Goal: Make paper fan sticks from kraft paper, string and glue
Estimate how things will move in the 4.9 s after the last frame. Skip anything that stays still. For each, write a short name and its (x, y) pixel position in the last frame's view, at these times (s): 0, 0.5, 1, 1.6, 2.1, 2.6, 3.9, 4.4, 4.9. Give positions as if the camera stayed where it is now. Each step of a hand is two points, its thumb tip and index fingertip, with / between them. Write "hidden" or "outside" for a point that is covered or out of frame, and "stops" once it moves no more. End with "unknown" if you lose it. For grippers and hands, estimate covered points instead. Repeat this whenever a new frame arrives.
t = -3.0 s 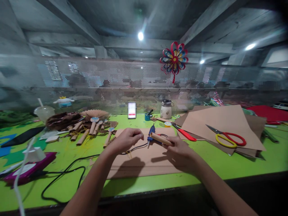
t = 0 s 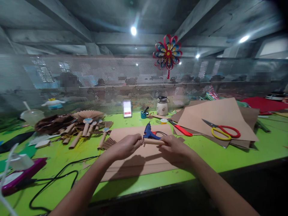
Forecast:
kraft paper tube: (154, 142) (155, 142) (154, 142) (154, 143) (153, 144) (154, 143) (148, 145) (151, 152) (150, 156)
left hand: (143, 140)/(141, 147) (138, 160)/(136, 147) (137, 154)/(139, 155) (142, 141)/(141, 147) (134, 140)/(137, 137) unknown

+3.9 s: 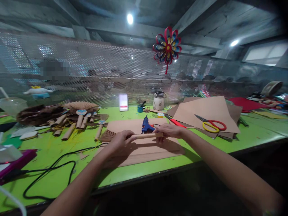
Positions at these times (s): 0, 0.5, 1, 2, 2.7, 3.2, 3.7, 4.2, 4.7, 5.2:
kraft paper tube: (147, 136) (149, 142) (148, 146) hidden (139, 143) (143, 139) (147, 138) (147, 139) (144, 140) (144, 142)
pleated kraft paper fan: (108, 137) (108, 137) (108, 137) (105, 139) (121, 142) (124, 138) (117, 129) (117, 130) (119, 132) (120, 134)
left hand: (137, 137)/(136, 141) (135, 143)/(136, 144) (119, 131)/(120, 131) (113, 147)/(116, 151) (128, 143)/(125, 144) (126, 141)/(128, 142) (129, 140)/(132, 140) (130, 142)/(132, 143) (129, 145)/(130, 146) (128, 145)/(130, 147)
right hand: (155, 127)/(154, 138) (168, 143)/(169, 149) (173, 144)/(174, 145) (121, 139)/(125, 141) (139, 141)/(142, 140) (146, 140)/(146, 142) (149, 139)/(146, 137) (146, 140)/(143, 140) (148, 143)/(142, 140) (147, 145)/(140, 141)

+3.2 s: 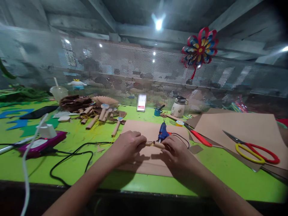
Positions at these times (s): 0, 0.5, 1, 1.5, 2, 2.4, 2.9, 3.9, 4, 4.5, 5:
kraft paper tube: (160, 146) (165, 146) (164, 147) (162, 148) (161, 150) (160, 151) (158, 150) (158, 151) (159, 150) (163, 140) (161, 155)
pleated kraft paper fan: (148, 143) (141, 128) (139, 129) (141, 132) (142, 135) (140, 137) (135, 138) (126, 140) (128, 138) (156, 126) (171, 115)
left hand: (143, 144)/(144, 146) (147, 144)/(150, 145) (147, 146)/(149, 149) (146, 150)/(147, 150) (145, 150)/(146, 151) (145, 153)/(143, 154) (144, 153)/(145, 154) (149, 152)/(150, 151) (149, 151)/(151, 148) (160, 139)/(162, 145) (161, 129)/(161, 132)
right hand: (165, 148)/(164, 151) (168, 148)/(165, 145) (165, 149)/(161, 148) (166, 152)/(160, 148) (165, 154)/(158, 148) (161, 153)/(159, 156) (161, 153)/(159, 155) (161, 155)/(160, 156) (161, 153)/(160, 154) (166, 144)/(163, 142) (171, 139)/(169, 136)

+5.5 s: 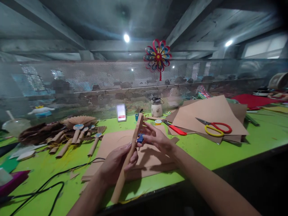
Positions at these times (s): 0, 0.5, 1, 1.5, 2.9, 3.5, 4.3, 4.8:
kraft paper tube: (123, 176) (121, 178) (114, 162) (128, 141) (124, 148) (125, 149) (124, 150) (121, 145)
pleated kraft paper fan: (139, 126) (133, 127) (115, 115) (113, 110) (108, 121) (109, 123) (108, 122) (101, 128)
yellow string: hidden (130, 202) (130, 202) (144, 173) (131, 168) (130, 172) (130, 172) (129, 159)
left hand: (132, 145)/(141, 149) (129, 146)/(135, 150) (116, 135)/(122, 134) (120, 120)/(122, 121) (117, 127)/(118, 129) (117, 127)/(119, 130) (117, 128)/(119, 131) (112, 131)/(111, 133)
right hand: (145, 138)/(141, 123) (146, 134)/(148, 137) (141, 138)/(143, 144) (133, 167)/(128, 163) (129, 176)/(137, 183) (129, 180)/(141, 183) (129, 182)/(139, 186) (130, 173)/(130, 174)

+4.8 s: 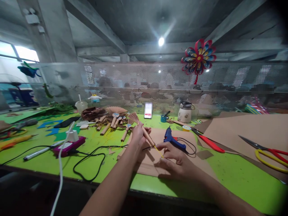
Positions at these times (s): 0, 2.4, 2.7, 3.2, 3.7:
yellow string: (160, 153) (155, 159) (156, 172) (150, 167) (152, 164)
left hand: (143, 123)/(142, 124) (145, 122)/(148, 122) (143, 124)/(144, 124) unknown
right hand: (162, 166)/(161, 167) (158, 173)/(159, 183) (158, 185)/(162, 192) (166, 148)/(168, 157) (154, 168)/(157, 169)

